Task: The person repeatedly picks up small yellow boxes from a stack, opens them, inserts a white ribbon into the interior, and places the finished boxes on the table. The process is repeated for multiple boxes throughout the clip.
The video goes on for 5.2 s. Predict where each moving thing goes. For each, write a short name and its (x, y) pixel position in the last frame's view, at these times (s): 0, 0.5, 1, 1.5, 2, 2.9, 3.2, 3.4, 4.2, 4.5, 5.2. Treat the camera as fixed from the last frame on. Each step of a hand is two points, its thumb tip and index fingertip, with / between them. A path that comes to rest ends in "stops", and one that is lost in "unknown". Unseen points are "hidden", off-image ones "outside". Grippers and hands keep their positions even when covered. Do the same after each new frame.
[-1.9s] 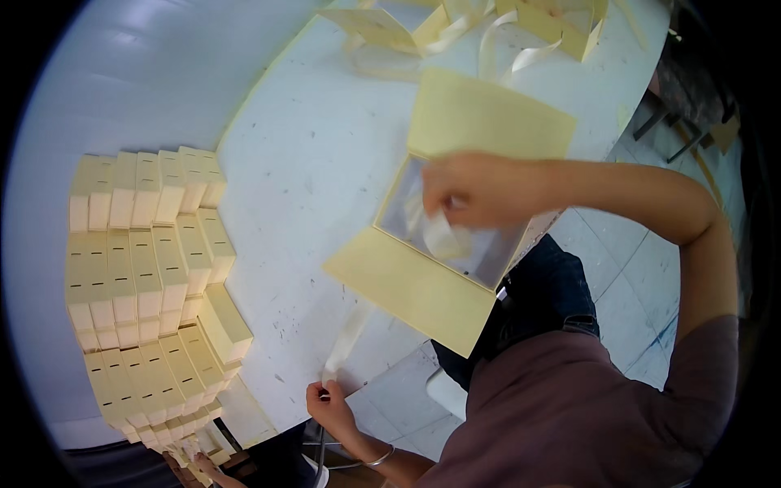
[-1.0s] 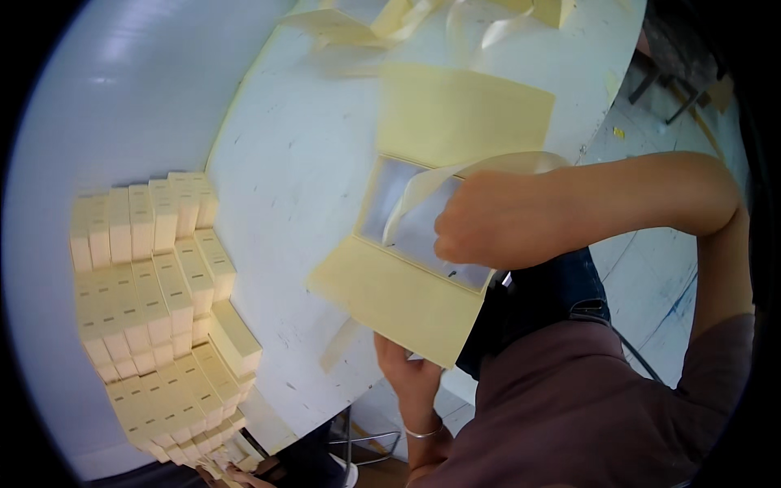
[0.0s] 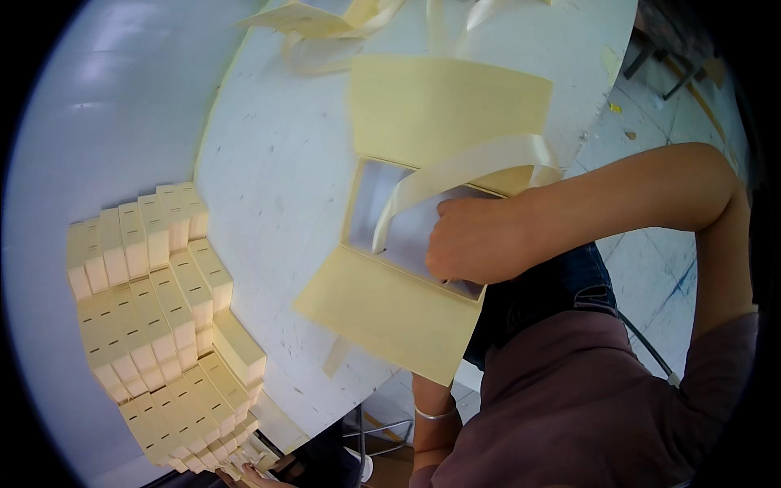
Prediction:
yellow gift box: (415, 229) (357, 291) (428, 245) outside outside outside stops
white satin ribbon: (461, 165) (368, 338) (368, 344) (390, 92) stops
yellow gift box: (240, 346) (240, 346) (240, 346) (240, 346) (242, 353) (349, 278) (349, 280) (374, 274) (374, 254) (379, 282) (396, 256)
left hand: (457, 295)/(446, 285) (346, 388)/(343, 388) (461, 317)/(440, 306) (414, 125)/(387, 107) (265, 352)/(243, 367) (386, 314)/(310, 295) (337, 324)/(297, 296) (333, 299)/(323, 271) (313, 196)/(303, 184) (294, 314)/(241, 291) (338, 330)/(280, 308)
right hand: (473, 265)/(477, 264) (495, 326)/(470, 300) (502, 279)/(476, 258) (517, 4)/outside outside (321, 261)/(303, 226) (309, 280)/(303, 253) (331, 280)/(330, 246) (434, 344)/(407, 339) (334, 260)/(311, 234) (421, 142)/(397, 133)

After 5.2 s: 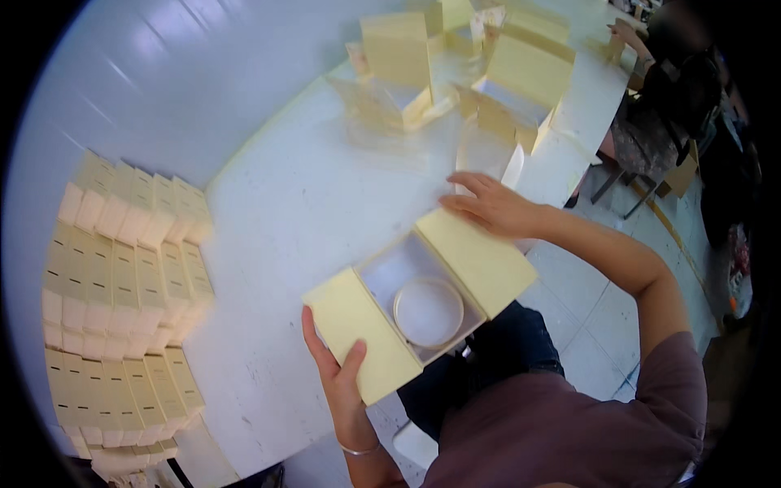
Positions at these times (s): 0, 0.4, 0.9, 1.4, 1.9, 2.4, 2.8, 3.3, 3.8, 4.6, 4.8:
yellow gift box: (421, 299) (416, 295) (427, 301) (427, 301) (427, 301) (415, 297) (418, 296) (413, 302) (399, 311) stops
white satin ribbon: (428, 311) (430, 312) (413, 256) (464, 130) (384, 266) (378, 289) (370, 288) (369, 295) (376, 285) (422, 220) (368, 285)
left hand: (361, 343)/(305, 310) (359, 342)/(302, 306) (355, 264)/(329, 220) (283, 251)/(297, 266) (264, 303)/(260, 287) (371, 339)/(361, 326) (380, 346)/(371, 334) (383, 328)/(377, 321) (306, 338)/(303, 339) (260, 408)/(242, 403) (312, 402)/(297, 389)
right hand: (466, 218)/(453, 206) (417, 292)/(407, 290) (375, 211)/(404, 199) (520, 108)/(511, 108) (390, 259)/(397, 261) (397, 278)/(394, 283) (401, 277)/(398, 284) (390, 291)/(391, 294) (411, 259)/(409, 259) (449, 169)/(435, 162) (398, 263)/(407, 261)

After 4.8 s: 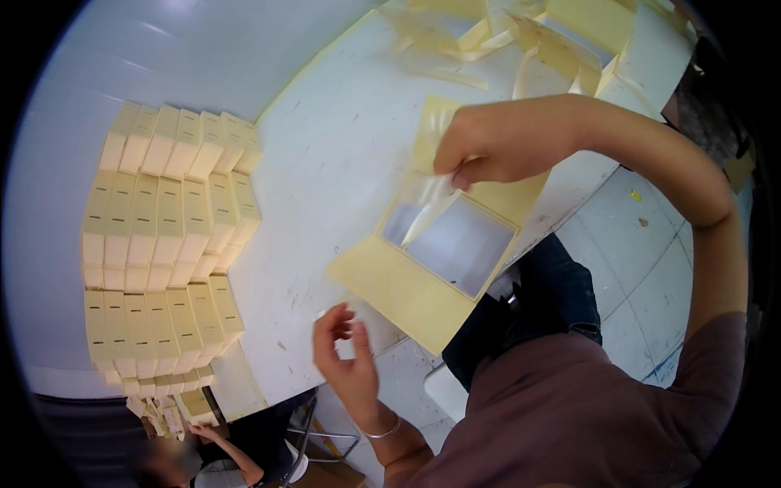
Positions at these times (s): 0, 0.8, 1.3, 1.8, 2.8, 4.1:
yellow gift box: (448, 238) (439, 232) (438, 221) (438, 221) (444, 222) (446, 218)
white satin ribbon: (430, 201) (418, 186) (411, 181) (409, 185) (411, 179) (415, 182)
left hand: (357, 321)/(345, 306) (388, 299)/(384, 276) (376, 284)/(367, 258) (335, 305)/(366, 270) (396, 317)/(400, 290) (416, 314)/(417, 292)
right hand: (463, 182)/(472, 182) (467, 220)/(471, 222) (467, 237)/(477, 229) (489, 247)/(502, 244) (489, 227)/(500, 232) (483, 265)/(488, 260)

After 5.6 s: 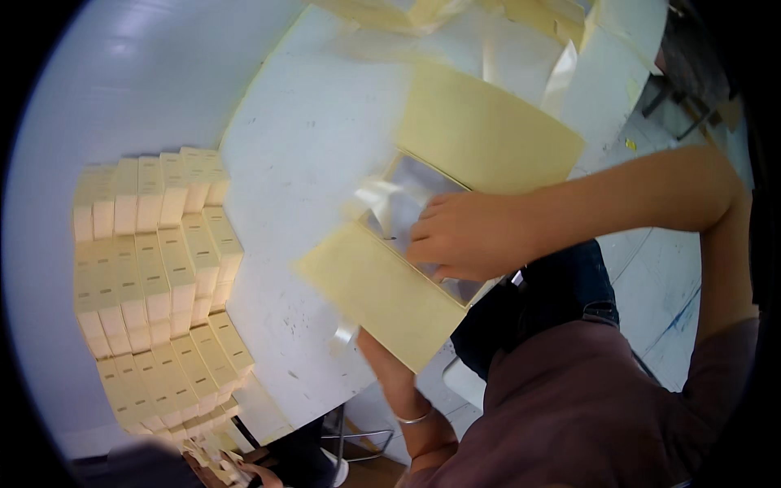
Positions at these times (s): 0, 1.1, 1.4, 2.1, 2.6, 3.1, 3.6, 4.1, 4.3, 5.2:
yellow gift box: (430, 226) (528, 60) outside outside stops
white satin ribbon: (378, 198) (415, 207) (516, 86) (491, 50) stops
stack of yellow boxes: (190, 260) (190, 260) (190, 260) (190, 260) (190, 260) (190, 260) (190, 260) (143, 243) (155, 230) (112, 248)
left hand: (405, 309)/(394, 300) (368, 289)/(366, 297) (447, 140)/(448, 151) (380, 293)/(345, 264) (396, 308)/(367, 275) (463, 403)/(470, 399) (391, 396)/(432, 392) (189, 259)/(202, 263) (193, 240)/(200, 256) (146, 282)/(169, 252)
right hand: (444, 274)/(429, 263) (547, 153)/(567, 141) (623, 59)/(628, 55) (512, 88)/(487, 60) (469, 221)/(414, 181) (269, 211)/(242, 180) (208, 178)/(233, 170) (201, 183)/(233, 175) (217, 170)/(242, 175) (162, 183)/(180, 195)

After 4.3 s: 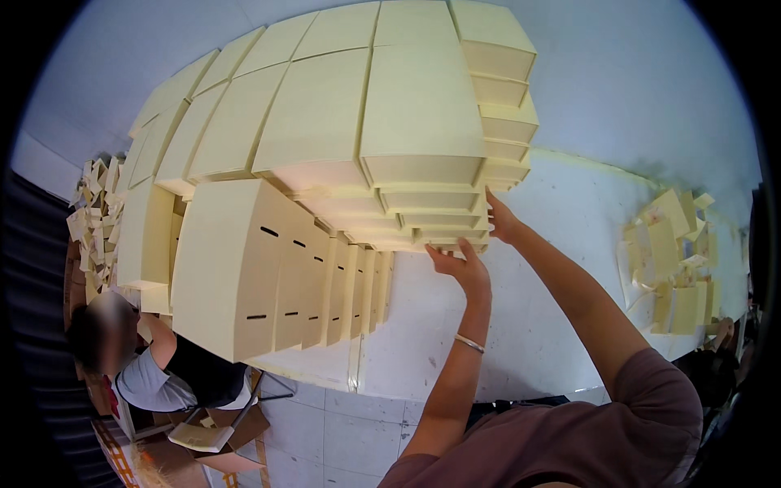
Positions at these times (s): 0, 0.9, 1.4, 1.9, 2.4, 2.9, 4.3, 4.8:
stack of yellow boxes: (425, 171) (418, 173) (399, 168) (412, 216) (493, 337) (432, 344) (387, 328) (460, 326)
yellow gift box with floral lid: hidden hidden (454, 171) (478, 175) (538, 268) (574, 318) (574, 312) (577, 329)
left hand: (461, 239)/(430, 241) (431, 247)/(437, 223) (411, 202)/(432, 197) (372, 231)/(396, 212) (457, 314)/(460, 294) (374, 329)/(396, 311) (385, 365)/(359, 355) (484, 369)/(478, 360)
right hand: (484, 187)/(471, 196) (498, 174)/(472, 182) (494, 177)/(464, 184) (513, 184)/(483, 185) (550, 260)/(524, 255) (473, 301)/(469, 292) (572, 347)/(587, 320) (572, 360)/(582, 343)

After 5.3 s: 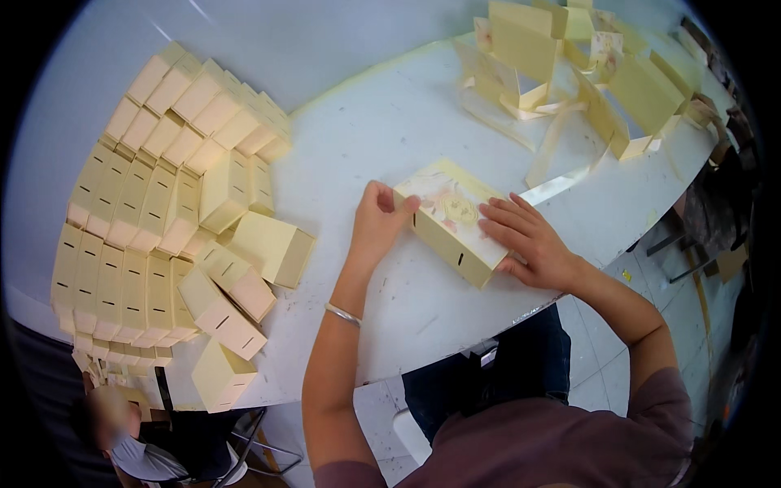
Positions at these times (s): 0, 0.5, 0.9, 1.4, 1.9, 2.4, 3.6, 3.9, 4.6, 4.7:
yellow gift box with floral lid: (454, 220) (469, 190) (443, 230) (436, 215) (439, 247) (442, 254) (461, 231) (464, 225) (483, 238) (483, 238)
white satin ribbon: hidden hidden hidden hidden hidden hidden (455, 231) (446, 223) (487, 226) (490, 228)
left hand: (415, 195)/(396, 200) (396, 175)/(384, 161) (394, 203)/(377, 187) (360, 216)/(368, 201) (383, 216)/(373, 201) (412, 192)/(396, 196) (351, 223)/(373, 221) (370, 205)/(365, 197) (380, 186)/(351, 150) (417, 176)/(396, 134)
right hand: (495, 268)/(484, 225) (504, 166)/(488, 167) (514, 214)/(507, 181) (504, 246)/(493, 236) (509, 269)/(503, 232) (494, 284)/(484, 255) (565, 213)/(588, 176) (477, 248)/(457, 245) (505, 202)/(508, 197) (501, 209)/(495, 200)

